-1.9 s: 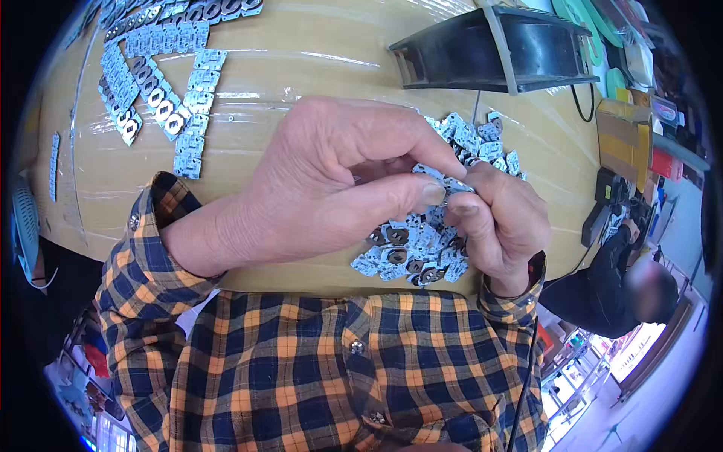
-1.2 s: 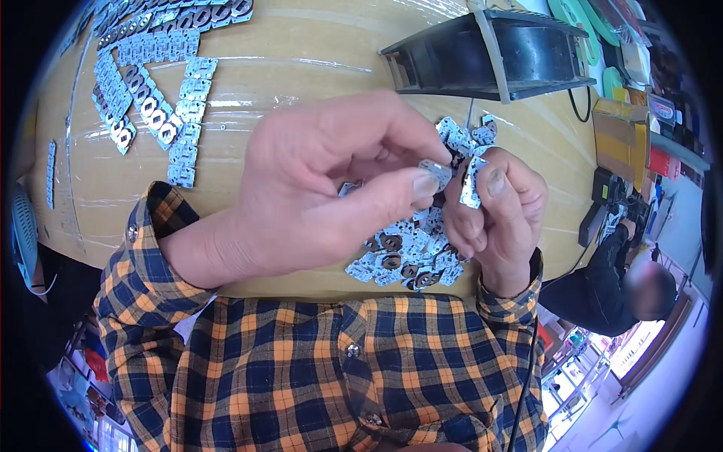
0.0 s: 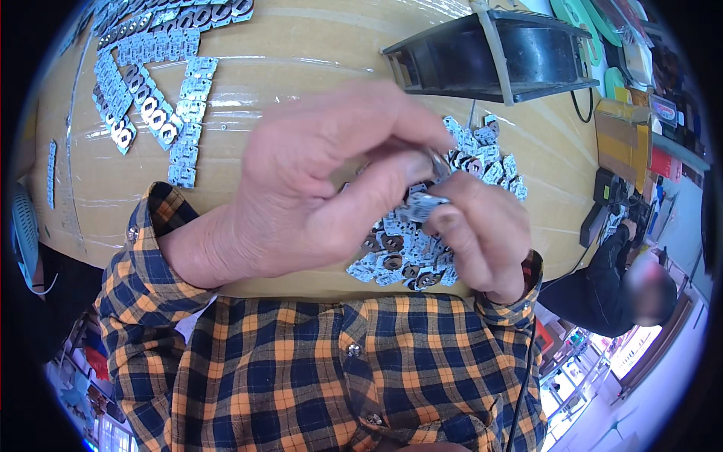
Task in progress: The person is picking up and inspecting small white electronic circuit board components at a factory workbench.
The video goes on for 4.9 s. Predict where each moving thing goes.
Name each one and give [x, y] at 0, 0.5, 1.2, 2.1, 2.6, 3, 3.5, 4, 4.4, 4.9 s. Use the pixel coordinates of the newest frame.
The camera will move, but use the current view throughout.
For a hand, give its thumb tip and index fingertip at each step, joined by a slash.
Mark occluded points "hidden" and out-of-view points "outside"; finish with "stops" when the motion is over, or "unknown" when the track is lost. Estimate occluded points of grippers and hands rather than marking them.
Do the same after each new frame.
short white circuit board strip: [437, 163] [444, 195] [453, 213] [464, 192] hidden hidden hidden hidden hidden hidden
white circuit board strip: [191, 121] [191, 121] [191, 121] [191, 121] [211, 105] [433, 201] [453, 199] [412, 217] [444, 186] [435, 188]
small white circuit board: hidden hidden hidden hidden hidden hidden hidden [470, 214] [465, 181] [462, 184]
left hand: [416, 161]/[434, 135] [417, 199]/[436, 184] [436, 207]/[453, 194] [398, 229]/[382, 218] [228, 102]/[211, 80] [390, 204]/[427, 160] [391, 204]/[433, 173] [424, 245]/[433, 224] [403, 182]/[450, 159] [396, 178]/[440, 156]
right hand: [429, 205]/[434, 204] [450, 196]/[451, 202] [475, 189]/[450, 226] [501, 173]/[482, 191] [446, 188]/[458, 193] [492, 178]/[470, 202] [463, 188]/[456, 199] [479, 185]/[458, 231] [481, 170]/[462, 194] [475, 173]/[460, 196]

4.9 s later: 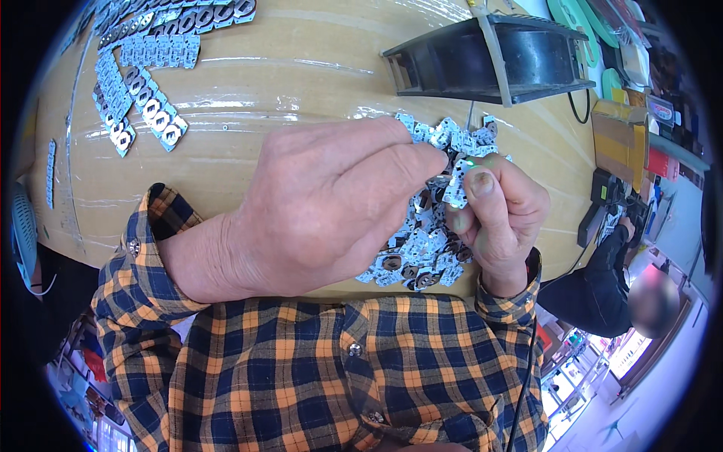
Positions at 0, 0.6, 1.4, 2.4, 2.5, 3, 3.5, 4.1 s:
white circuit board strip: [431, 185] [423, 188] [388, 177] [436, 170] [437, 168] [439, 167] [435, 166] [412, 156]
small white circuit board: hidden hidden [477, 193] [466, 175] [465, 172] [462, 172] stops
left hand: [392, 177]/[436, 155] [412, 189]/[439, 175] [427, 192]/[432, 172] [411, 179]/[448, 155] [409, 174]/[447, 151] [409, 172]/[449, 152] [409, 170]/[442, 149] [408, 164]/[440, 138]
right hand: [472, 172]/[457, 195] [439, 199]/[443, 210] [501, 165]/[476, 212] [483, 160]/[463, 202] [485, 155]/[464, 196] [489, 161]/[461, 191] [478, 158]/[463, 199] [479, 158]/[463, 197]

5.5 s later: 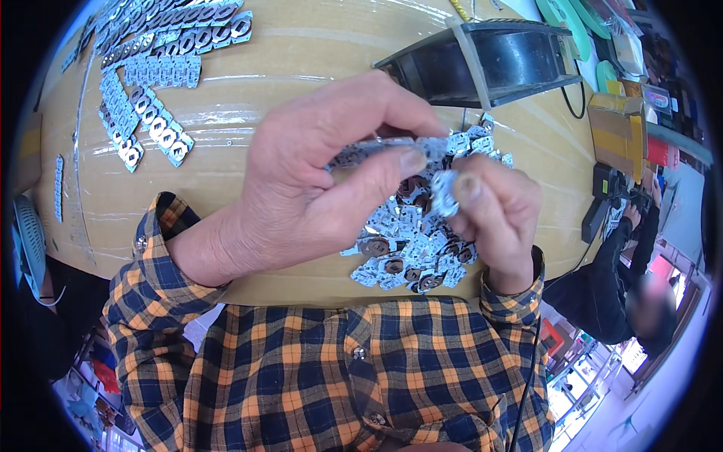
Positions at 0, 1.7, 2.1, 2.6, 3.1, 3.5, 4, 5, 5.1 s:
white circuit board strip: [390, 148] [411, 191] [394, 171] [418, 176] [405, 164] [399, 163] [410, 174] [419, 170] [417, 167]
small white circuit board: hidden hidden [458, 182] [455, 175] [449, 181] [434, 200] hidden hidden hidden
left hand: [406, 160]/[429, 137] [440, 203]/[447, 174] [421, 179]/[432, 158] [399, 181]/[436, 156] [399, 178]/[429, 149] [404, 179]/[426, 152] [416, 182]/[443, 170] [418, 184]/[428, 163] [410, 184]/[430, 156]
right hand: [464, 171]/[456, 207] [440, 204]/[449, 197] [479, 163]/[463, 207] [471, 160]/[459, 198] [463, 167]/[453, 202] [442, 192]/[439, 212] [443, 193]/[443, 197] [476, 166]/[460, 211] [467, 167]/[455, 204]

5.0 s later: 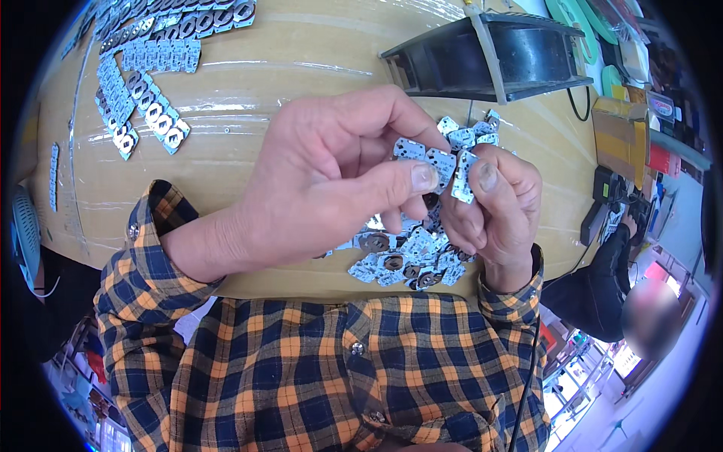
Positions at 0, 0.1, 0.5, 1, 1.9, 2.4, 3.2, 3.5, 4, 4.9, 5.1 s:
white circuit board strip: [425, 160] [423, 157] [423, 163] [420, 176] [436, 172] [437, 170] [439, 180] [432, 148] [449, 191] [464, 198] [466, 178]
small white circuit board: hidden hidden hidden hidden [456, 191] [458, 180] [461, 185] [436, 198] hidden hidden hidden
left hand: [424, 174]/[435, 154] [416, 174]/[437, 147] [399, 165]/[432, 147] [417, 187]/[442, 165] [429, 193]/[435, 176] [415, 177]/[435, 160] [421, 183]/[436, 173] [411, 155]/[422, 137] [432, 203]/[447, 190] [443, 194]/[457, 185] [442, 186]/[449, 155]
right hand: [483, 160]/[465, 204] [473, 160]/[459, 198] [468, 164]/[458, 207] [471, 166]/[457, 203] [468, 177]/[458, 205] [477, 165]/[461, 205] [476, 167]/[459, 204] [456, 177]/[451, 194] [445, 199]/[449, 208] [480, 178]/[466, 220] [485, 160]/[468, 203]

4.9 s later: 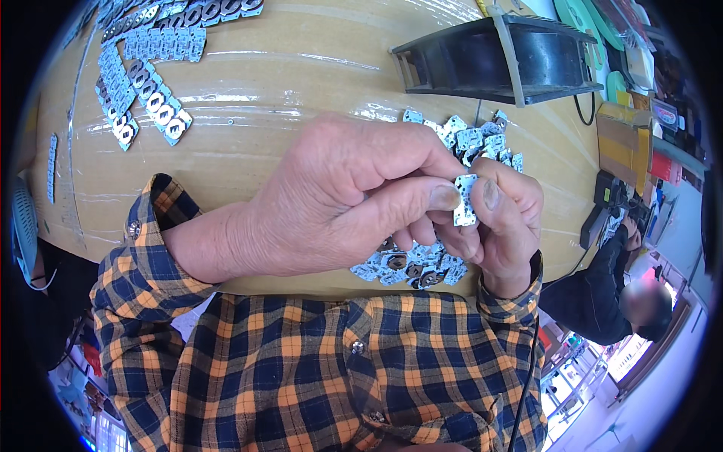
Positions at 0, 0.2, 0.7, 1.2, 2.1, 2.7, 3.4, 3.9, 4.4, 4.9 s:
white circuit board strip: [465, 200] [468, 180] hidden hidden hidden hidden hidden hidden hidden hidden
circuit board strip with round metal contacts: [159, 102] [159, 102] [159, 102] [189, 140] [233, 153] [390, 192] [395, 196] [409, 205] [421, 190] [430, 177]
small white circuit board: hidden hidden hidden hidden hidden hidden hidden [467, 190] [451, 180] [453, 180]
left hand: [444, 196]/[458, 187] [444, 188]/[451, 156] [419, 212]/[393, 209] [202, 126]/[219, 107] [243, 146]/[242, 125] [397, 189]/[411, 173] [388, 187]/[397, 176] [417, 205]/[416, 197] [377, 172]/[439, 154] [379, 170]/[406, 149]
right hand: [483, 180]/[466, 222] [488, 161]/[469, 204] [472, 172]/[459, 203] [499, 153]/[484, 148] [474, 164]/[462, 174] [455, 194]/[445, 202] [433, 206]/[438, 197] [482, 168]/[467, 211] [462, 172]/[451, 192] [465, 168]/[453, 195]

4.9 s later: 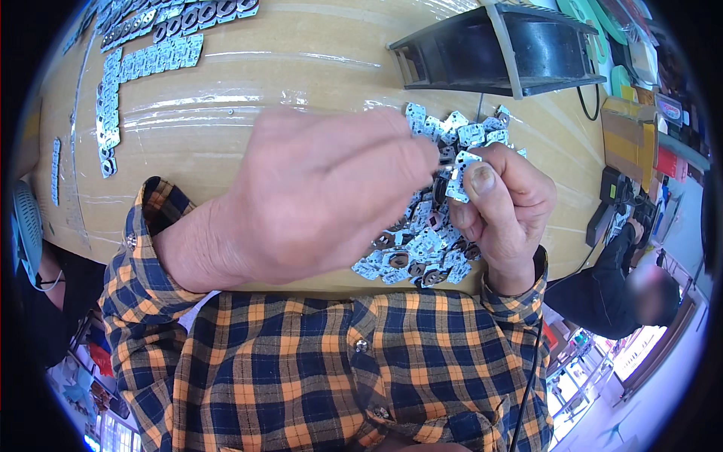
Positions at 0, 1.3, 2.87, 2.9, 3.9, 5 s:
circuit board strip with round metal contacts: [443, 171] [396, 192] [414, 170] [415, 171] [413, 161] [404, 177]
left hand: [389, 167]/[416, 145] [393, 204]/[407, 198] [405, 178]/[439, 156] [405, 177]/[438, 155] [406, 172]/[448, 152] [442, 202]/[438, 192]
right hand: [474, 165]/[462, 192] [438, 208]/[440, 209] [471, 165]/[462, 206] [470, 164]/[461, 205] [484, 166]/[467, 199] [510, 165]/[490, 217]

